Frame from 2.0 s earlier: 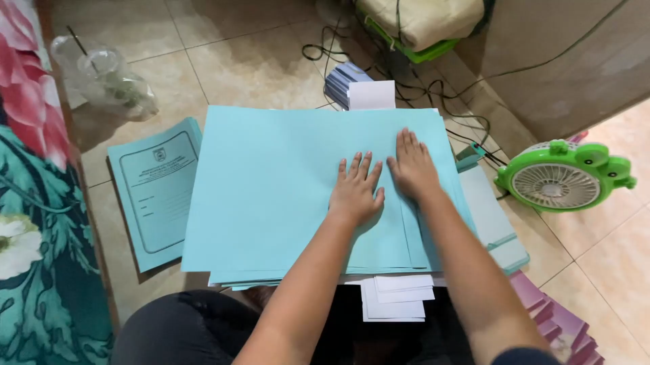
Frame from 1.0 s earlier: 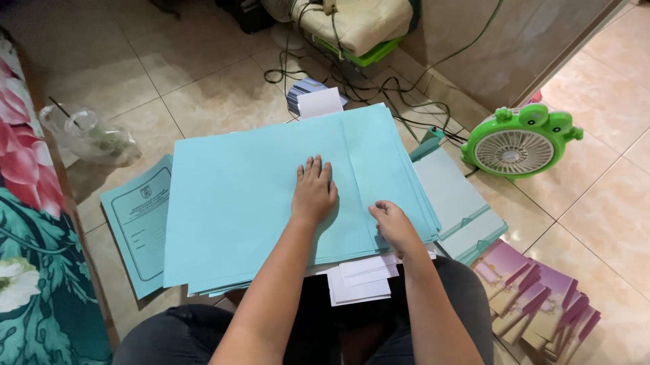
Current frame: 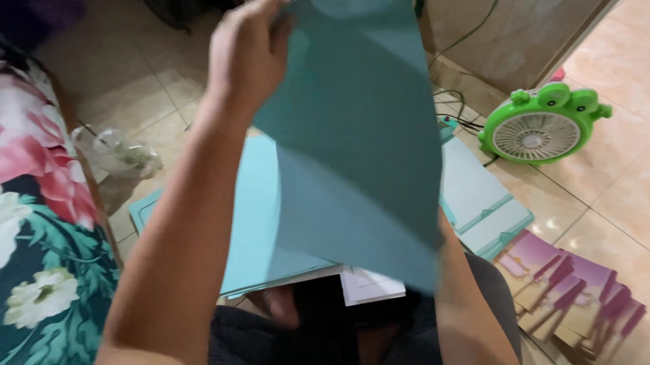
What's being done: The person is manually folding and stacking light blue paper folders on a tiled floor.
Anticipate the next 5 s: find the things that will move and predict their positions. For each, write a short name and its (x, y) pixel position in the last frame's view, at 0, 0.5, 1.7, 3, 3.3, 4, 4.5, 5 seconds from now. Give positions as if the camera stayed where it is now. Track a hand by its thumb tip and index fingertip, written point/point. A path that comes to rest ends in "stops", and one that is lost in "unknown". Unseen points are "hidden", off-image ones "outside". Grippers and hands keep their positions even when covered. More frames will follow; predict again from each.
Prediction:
light blue paper folder: (340, 152) (322, 168) (286, 207) (286, 202) (285, 204) (292, 207) (264, 202) (236, 181)
left hand: (285, 25)/outside (208, 154)/(208, 152) (242, 193)/(235, 188) (261, 207)/(258, 188) (282, 224)/(276, 206) (294, 290)/(286, 234) (228, 231)/(238, 260) (161, 215)/(185, 209)
right hand: (418, 177)/(400, 178) (380, 195)/(372, 192) (308, 243)/(322, 213) (315, 249)/(330, 215) (321, 255)/(331, 224) (307, 154)/(311, 139) (318, 262)/(322, 214) (283, 253)/(295, 214)

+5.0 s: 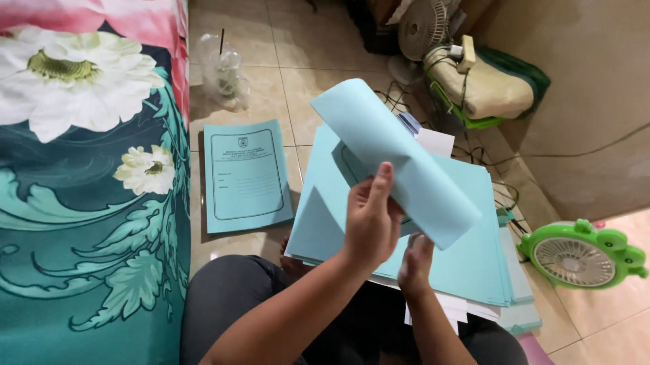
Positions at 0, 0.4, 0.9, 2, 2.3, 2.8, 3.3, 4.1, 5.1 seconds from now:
light blue paper folder: (391, 167) (352, 108) (250, 150) (242, 164) (247, 164) stops
light blue paper folder: (406, 218) (406, 218) (406, 218) (406, 218) (406, 218) (406, 218) (408, 202) (396, 205) (373, 200)
left hand: (384, 170)/(407, 176) (275, 167)/(238, 143) (220, 180)/(210, 175) (227, 175)/(217, 161) (329, 182)/(332, 172) (426, 276)/(426, 246) (429, 274)/(429, 241) (475, 238)/(485, 222) (449, 221)/(456, 200)
right hand: (405, 250)/(423, 221) (367, 180)/(375, 161) (280, 170)/(285, 151) (274, 137)/(282, 143) (435, 188)/(423, 180) (498, 266)/(495, 264) (483, 269)/(494, 271) (480, 267)/(475, 261) (463, 224)/(460, 204)

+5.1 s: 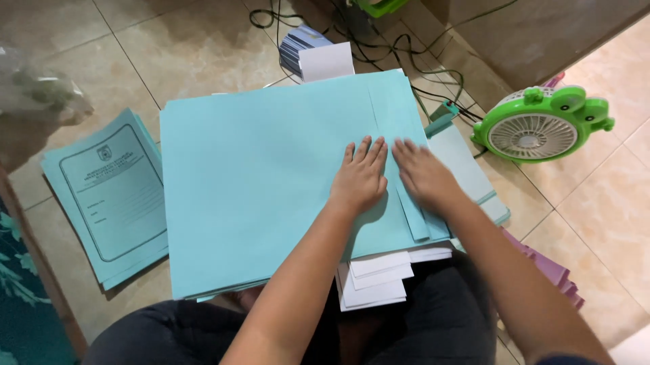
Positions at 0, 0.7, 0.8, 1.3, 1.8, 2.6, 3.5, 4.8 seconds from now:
light blue paper folder: (289, 182) (302, 179) (301, 179) (281, 184) (254, 172) (294, 186) (296, 176) (306, 174)
left hand: (382, 176)/(385, 146) (368, 190)/(363, 166) (361, 188)/(362, 170) (391, 165)/(375, 150) (212, 180)/(199, 173) (232, 198)/(220, 172) (276, 149)/(259, 122) (292, 210)/(275, 178)
right hand: (401, 171)/(392, 147) (410, 203)/(428, 198) (418, 197)/(428, 204) (381, 246)/(387, 231) (378, 220)/(371, 220) (381, 223)/(377, 203) (325, 161)/(337, 130) (328, 188)/(346, 160)

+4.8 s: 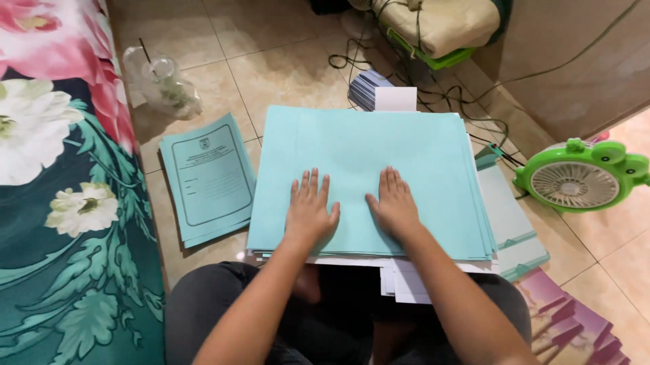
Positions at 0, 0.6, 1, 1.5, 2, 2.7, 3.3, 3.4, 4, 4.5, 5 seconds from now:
light blue paper folder: (347, 182) (342, 183) (342, 181) (331, 183) (264, 130) (185, 173) (190, 179) (192, 181) (197, 176) stops
light blue paper folder: (432, 182) (432, 182) (432, 182) (432, 182) (432, 182) (432, 182) (432, 182) (432, 182) (432, 182) (432, 182) (374, 186)
left hand: (336, 205)/(325, 178) (334, 203)/(320, 178) (332, 205)/(331, 194) (355, 258)/(345, 198) (251, 177)/(245, 173) (172, 205)/(167, 202) (180, 220)/(164, 221) (183, 221)/(164, 223) (370, 218)/(376, 204) (419, 271)/(413, 218) (408, 265)/(411, 222)
right hand: (366, 194)/(383, 174) (366, 195)/(387, 178) (374, 223)/(396, 203) (384, 189)/(391, 179) (307, 190)/(339, 173) (235, 181)/(240, 168) (243, 201)/(251, 203) (240, 199)/(248, 199) (458, 209)/(458, 203) (450, 237)/(469, 226) (459, 234)/(464, 225)

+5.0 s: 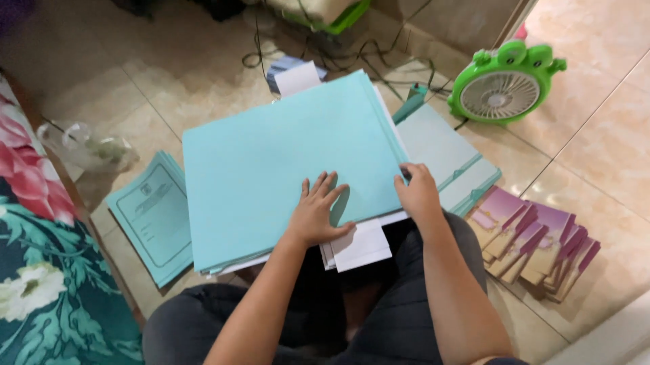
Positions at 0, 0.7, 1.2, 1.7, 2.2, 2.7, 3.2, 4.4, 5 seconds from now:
light blue paper folder: (289, 167) (292, 170) (281, 170) (268, 180) (261, 179) (266, 181) (260, 179) (266, 184) (265, 185)
left hand: (353, 228)/(346, 186) (353, 224)/(339, 179) (314, 228)/(335, 199) (343, 221)/(344, 199) (342, 159)/(344, 143) (338, 156)/(330, 133) (331, 152)/(321, 129) (334, 159)/(326, 137) (337, 157)/(322, 134)
right hand: (397, 180)/(401, 169) (415, 166)/(413, 166) (383, 179)/(381, 172) (355, 172)/(361, 160) (336, 209)/(347, 180) (350, 164)/(339, 139) (324, 113)/(320, 88) (328, 125)/(326, 104) (358, 202)/(368, 180)

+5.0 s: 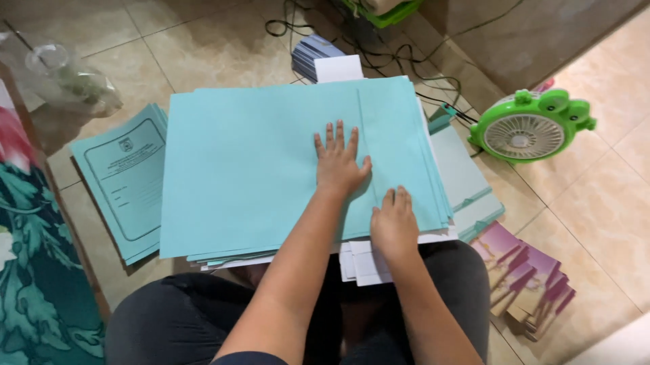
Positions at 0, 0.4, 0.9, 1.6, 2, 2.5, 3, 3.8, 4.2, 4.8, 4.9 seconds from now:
light blue paper folder: (276, 169) (271, 167) (306, 165) (284, 177) (286, 178) (290, 177) (288, 174) (293, 184) (293, 173) (308, 141) (312, 162)
left hand: (367, 160)/(355, 131) (363, 160)/(348, 133) (376, 134)/(375, 125) (250, 186)/(232, 152) (274, 188)/(259, 160) (272, 186)/(258, 160) (275, 186)/(258, 159) (278, 189)/(264, 165) (331, 255)/(312, 199) (289, 211)/(278, 202) (250, 200)/(240, 187)
right hand: (375, 212)/(391, 192) (376, 206)/(390, 192) (392, 230)/(401, 207) (335, 234)/(339, 205) (324, 191)/(326, 163) (306, 120)/(312, 98) (330, 203)/(336, 174) (344, 217)/(368, 190) (349, 209)/(345, 190) (345, 215)/(347, 194) (352, 223)/(361, 196)

